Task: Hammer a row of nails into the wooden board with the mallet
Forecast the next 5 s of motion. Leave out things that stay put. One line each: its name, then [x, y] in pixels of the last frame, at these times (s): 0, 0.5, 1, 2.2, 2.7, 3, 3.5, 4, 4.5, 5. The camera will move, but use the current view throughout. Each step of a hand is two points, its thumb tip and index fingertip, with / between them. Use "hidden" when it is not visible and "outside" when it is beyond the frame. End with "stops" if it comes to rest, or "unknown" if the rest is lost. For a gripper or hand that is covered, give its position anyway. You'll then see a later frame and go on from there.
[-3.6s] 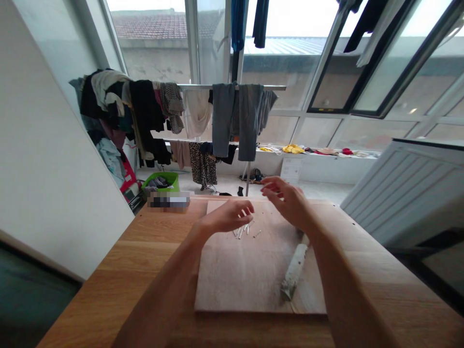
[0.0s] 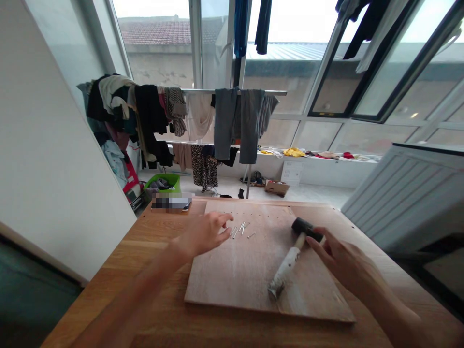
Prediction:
black-headed mallet with worn handle: [294, 253] [294, 253] hidden [316, 258] [315, 257] [306, 255] [303, 243] stops
small steel nail: hidden hidden hidden hidden [251, 207] [245, 207] [239, 206] [264, 206] [272, 215] [272, 215]
left hand: [230, 230]/[232, 222] [267, 240]/[264, 227] [277, 249]/[278, 242] [276, 251]/[277, 249] [250, 212]/[250, 211] [244, 211]/[244, 211] [237, 206]/[238, 207] [261, 207]/[265, 202] [270, 215]/[275, 211] [272, 213]/[274, 212]
right hand: [308, 243]/[309, 233] [293, 237]/[293, 237] unknown

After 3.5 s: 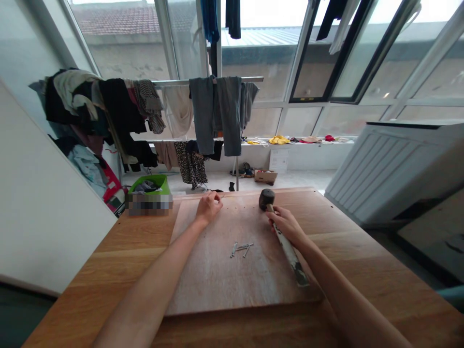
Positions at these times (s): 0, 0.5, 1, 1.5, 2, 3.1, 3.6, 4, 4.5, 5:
small steel nail: [220, 200] [245, 198] [254, 206] stops
left hand: [218, 201]/[219, 202] [242, 199]/[246, 194] [251, 205]/[256, 201] [253, 203]/[255, 202] stops
right hand: [267, 213]/[266, 214] [268, 213]/[268, 216] [268, 213]/[269, 217] [270, 213]/[268, 216] [269, 213]/[267, 215] [270, 218]/[267, 208] [265, 215]/[262, 206] [264, 216]/[262, 210] stops

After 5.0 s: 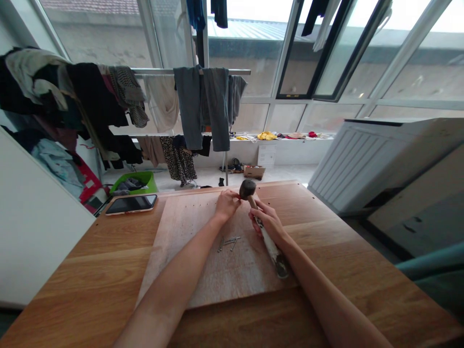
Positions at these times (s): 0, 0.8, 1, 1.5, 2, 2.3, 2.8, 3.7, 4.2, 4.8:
black-headed mallet with worn handle: [261, 223] [262, 224] [263, 223] [263, 223] [263, 222] [264, 223] [261, 222] [253, 222] stops
left hand: [240, 201]/[243, 199] [238, 213]/[238, 209] [235, 239]/[234, 235] [238, 241]/[237, 240] [229, 205]/[229, 198] [231, 197]/[230, 194] [232, 198]/[233, 196] [232, 200]/[234, 193] stops

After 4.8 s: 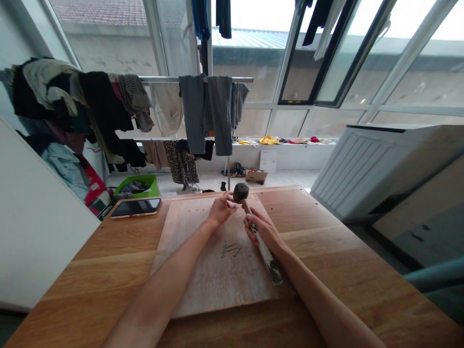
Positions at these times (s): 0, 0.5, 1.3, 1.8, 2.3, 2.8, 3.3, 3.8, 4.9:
black-headed mallet with worn handle: [255, 228] [258, 225] [259, 226] [257, 226] [258, 226] [257, 225] [256, 226] [243, 226] [242, 230]
left hand: [237, 206]/[236, 196] [238, 256]/[235, 250] [224, 213]/[226, 210] [222, 209]/[224, 211] [222, 215]/[222, 214] [222, 207]/[226, 209] stops
right hand: [246, 214]/[245, 213] [251, 211]/[250, 210] [250, 211]/[249, 209] [250, 212]/[246, 209] [249, 212]/[246, 208] [249, 213]/[247, 212] [247, 212]/[246, 213] [236, 214]/[236, 216] [234, 217]/[232, 221]

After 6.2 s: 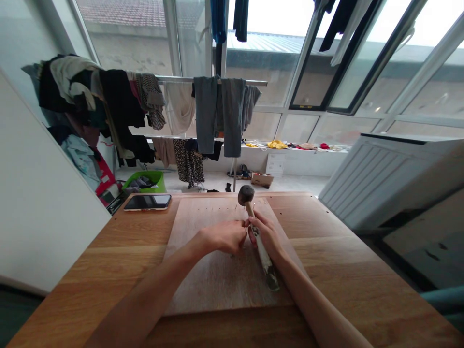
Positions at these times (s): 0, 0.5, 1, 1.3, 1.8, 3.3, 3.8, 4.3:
black-headed mallet with worn handle: [256, 232] [256, 232] [255, 231] [254, 228] [245, 229] [256, 225] [251, 227] [241, 231]
small steel nail: hidden hidden hidden hidden hidden [235, 230] [219, 205] [218, 207]
left hand: [239, 251]/[238, 249] [225, 202]/[224, 198] [228, 205]/[231, 203] [228, 207]/[230, 204] [228, 207]/[231, 199] [231, 234]/[233, 233] [219, 207]/[221, 204] [218, 208]/[222, 204]
right hand: [249, 217]/[247, 223] [248, 216]/[246, 223] [248, 218]/[246, 224] [246, 213]/[245, 220] [238, 216]/[234, 214] [250, 212]/[249, 215] [245, 214]/[241, 208] [233, 217]/[230, 215]

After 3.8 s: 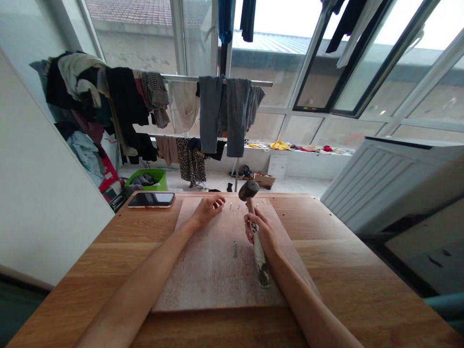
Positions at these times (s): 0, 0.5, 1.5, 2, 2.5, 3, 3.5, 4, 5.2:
black-headed mallet with worn handle: [254, 227] [244, 230] [245, 230] [253, 227] [253, 228] [254, 228] [254, 227] [253, 228] [241, 226]
small steel nail: hidden hidden hidden hidden hidden [237, 243] [238, 241] [220, 209] [215, 205]
left hand: [223, 206]/[224, 204] [221, 207]/[225, 204] [223, 209]/[222, 204] [235, 261]/[235, 244] [234, 258]/[233, 247] [233, 254]/[235, 244] [235, 251]/[236, 246] [218, 212]/[223, 209] [216, 208]/[216, 202]
right hand: [249, 214]/[245, 208] [238, 216]/[234, 214] [239, 215]/[235, 212] [248, 213]/[246, 213] [247, 213]/[245, 214] [248, 213]/[246, 210] [249, 213]/[247, 213] [247, 214]/[243, 209] [235, 212]/[232, 210]

